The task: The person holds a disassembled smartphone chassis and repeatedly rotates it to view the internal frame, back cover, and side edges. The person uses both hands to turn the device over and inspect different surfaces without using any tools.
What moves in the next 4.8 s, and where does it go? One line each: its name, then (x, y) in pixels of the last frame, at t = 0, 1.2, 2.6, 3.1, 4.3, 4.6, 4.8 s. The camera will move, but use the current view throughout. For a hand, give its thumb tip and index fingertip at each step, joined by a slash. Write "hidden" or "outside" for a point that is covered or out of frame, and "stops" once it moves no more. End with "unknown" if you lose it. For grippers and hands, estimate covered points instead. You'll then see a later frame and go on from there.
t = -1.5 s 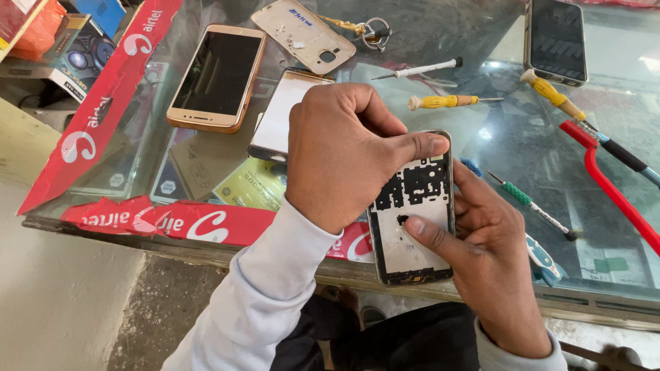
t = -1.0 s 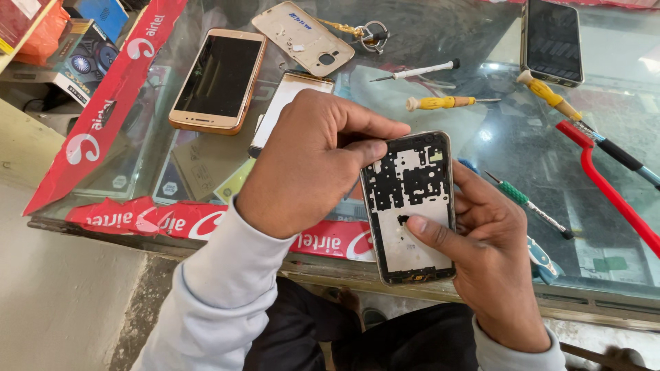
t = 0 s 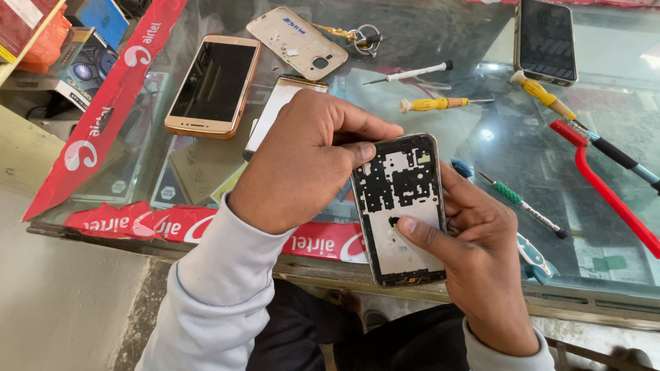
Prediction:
disassembled smartphone chassis: (400, 211) (403, 211) (420, 201) (422, 201) (417, 203) stops
left hand: (377, 148)/(406, 133) (379, 151)/(396, 133) (365, 126)/(395, 87) (389, 117)/(380, 95) (379, 161)/(390, 125) (374, 163)/(388, 130) (375, 165)/(389, 130)
right hand: (400, 225)/(416, 155) (401, 227)/(419, 155) (417, 216)/(441, 146) (417, 216)/(442, 144) (412, 218)/(441, 147) stops

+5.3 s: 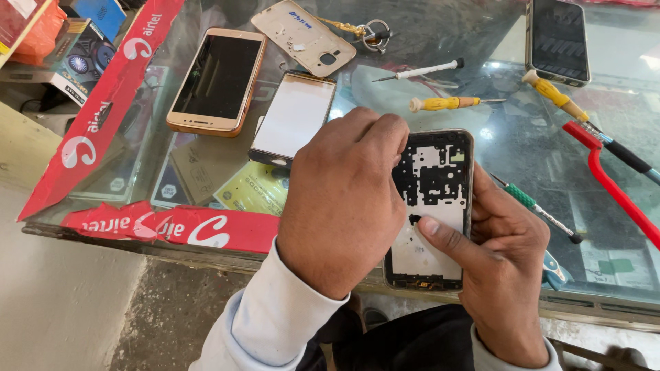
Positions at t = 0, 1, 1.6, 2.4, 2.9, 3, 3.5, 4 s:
disassembled smartphone chassis: (428, 209) (439, 208) (435, 208) (435, 206) (432, 207) (430, 207) (440, 209) (448, 212)
left hand: (382, 164)/(393, 149) (417, 149)/(413, 125) (366, 142)/(372, 120) (360, 154)/(356, 124) (423, 144)/(409, 126) (438, 149)/(401, 142) (457, 139)/(452, 130) (429, 165)/(458, 130)
right hand: (420, 223)/(448, 149) (433, 225)/(458, 153) (431, 221)/(453, 151) (432, 220)/(458, 149) (430, 223)/(454, 155) (428, 226)/(451, 156) (421, 228)/(449, 152) (421, 233)/(453, 154)

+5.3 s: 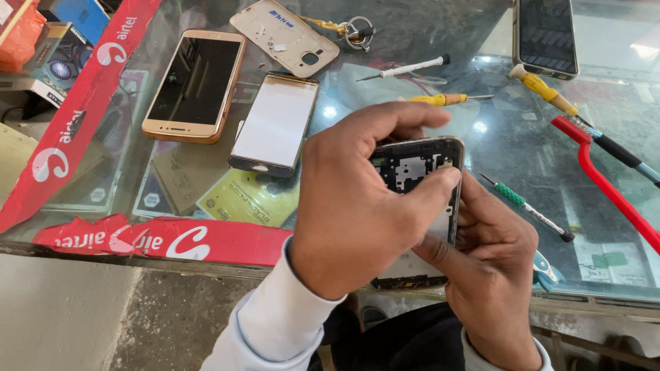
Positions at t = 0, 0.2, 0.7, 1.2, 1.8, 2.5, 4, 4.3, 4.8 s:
disassembled smartphone chassis: (433, 216) (416, 211) (410, 180) (427, 157) (426, 153) (426, 154) (424, 157) (423, 157) (406, 142)
left hand: (447, 171)/(437, 116) (357, 156)/(359, 105) (382, 203)/(382, 175) (347, 171)/(343, 160) (357, 174)/(341, 171) (361, 180)/(346, 169) (333, 170)/(331, 146) (350, 178)/(335, 137) (381, 189)/(375, 151)
right hand: (408, 233)/(428, 160) (431, 210)/(439, 151) (434, 214)/(445, 141) (430, 213)/(456, 147) (428, 208)/(454, 148) (426, 209)/(456, 147) (426, 212)/(453, 150) (425, 212)/(452, 150) (391, 229)/(453, 141)

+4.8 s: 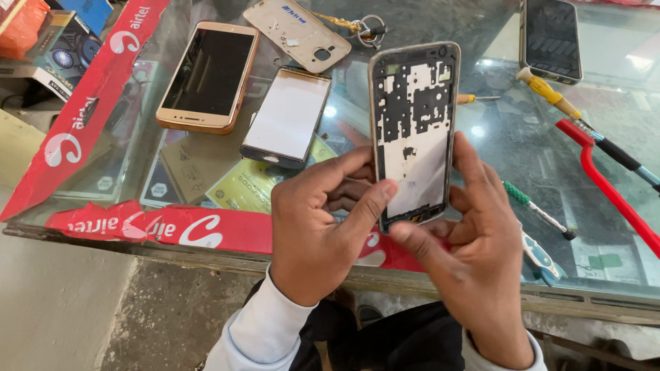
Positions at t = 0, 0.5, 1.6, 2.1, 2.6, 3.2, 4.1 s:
disassembled smartphone chassis: (415, 139) (418, 152) (408, 165) (410, 167) (420, 172) stops
left hand: (389, 184)/(385, 147) (407, 204)/(372, 167) (398, 192)/(365, 122) (400, 195)/(368, 124) (404, 201)/(380, 129) (404, 200)/(381, 129) (389, 200)/(377, 129)
right hand: (396, 224)/(460, 139) (445, 210)/(457, 163) (425, 207)/(419, 184) (425, 208)/(419, 185) (425, 211)/(426, 180) (427, 211)/(434, 171) (441, 207)/(438, 173)

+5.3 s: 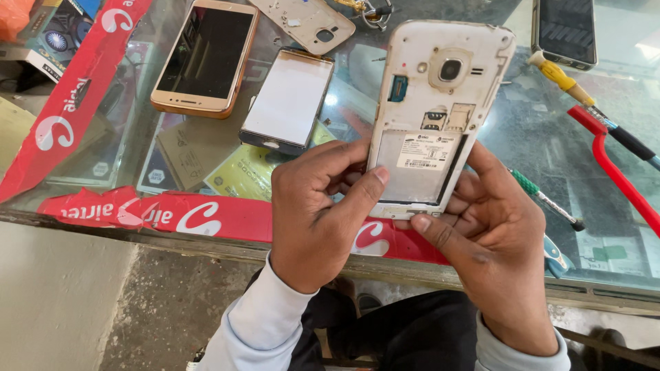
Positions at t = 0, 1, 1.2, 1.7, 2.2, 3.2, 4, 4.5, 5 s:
disassembled smartphone chassis: (433, 126) (423, 105) (425, 104) (430, 109) (438, 108) (438, 132) (431, 139) (438, 137) (474, 135)
left hand: (382, 171)/(388, 143) (391, 201)/(385, 114) (392, 200)/(397, 125) (400, 197)/(395, 136) (395, 190)/(398, 145) (398, 183)/(392, 138) (399, 180)/(379, 158) (387, 193)/(380, 137) (402, 182)/(386, 153)
right hand: (418, 218)/(452, 133) (440, 191)/(466, 122) (435, 196)/(463, 123) (424, 194)/(441, 139) (428, 195)/(439, 139) (434, 188)/(440, 159) (422, 193)/(443, 161) (423, 198)/(452, 160) (437, 199)/(480, 164)

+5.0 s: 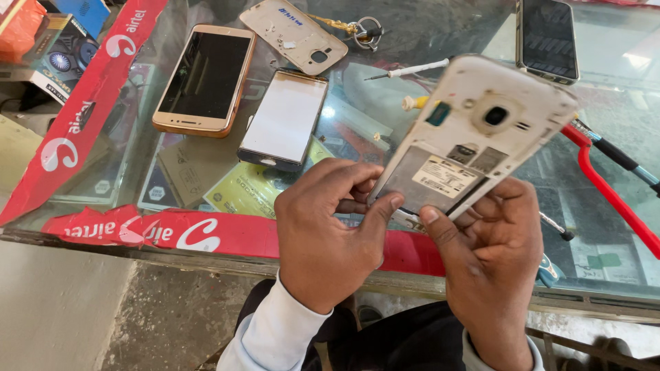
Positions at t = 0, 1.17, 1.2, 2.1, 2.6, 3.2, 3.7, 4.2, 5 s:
disassembled smartphone chassis: (464, 149) (486, 179) (485, 178) (485, 196) (486, 192) (466, 256) (463, 259) (492, 250) (483, 240)
left hand: (397, 196)/(380, 167) (404, 197)/(378, 171) (405, 196)/(378, 171) (405, 196)/(363, 192) (397, 195)/(362, 191) (394, 204)/(369, 178) (406, 203)/(374, 147) (409, 207)/(370, 171) (406, 195)/(360, 174)
right hand: (431, 211)/(472, 176) (415, 210)/(446, 193) (415, 210)/(446, 192) (417, 212)/(457, 207) (416, 209)/(448, 207) (440, 242)/(458, 198) (424, 212)/(433, 204) (421, 216)/(436, 222) (403, 224)/(445, 207)

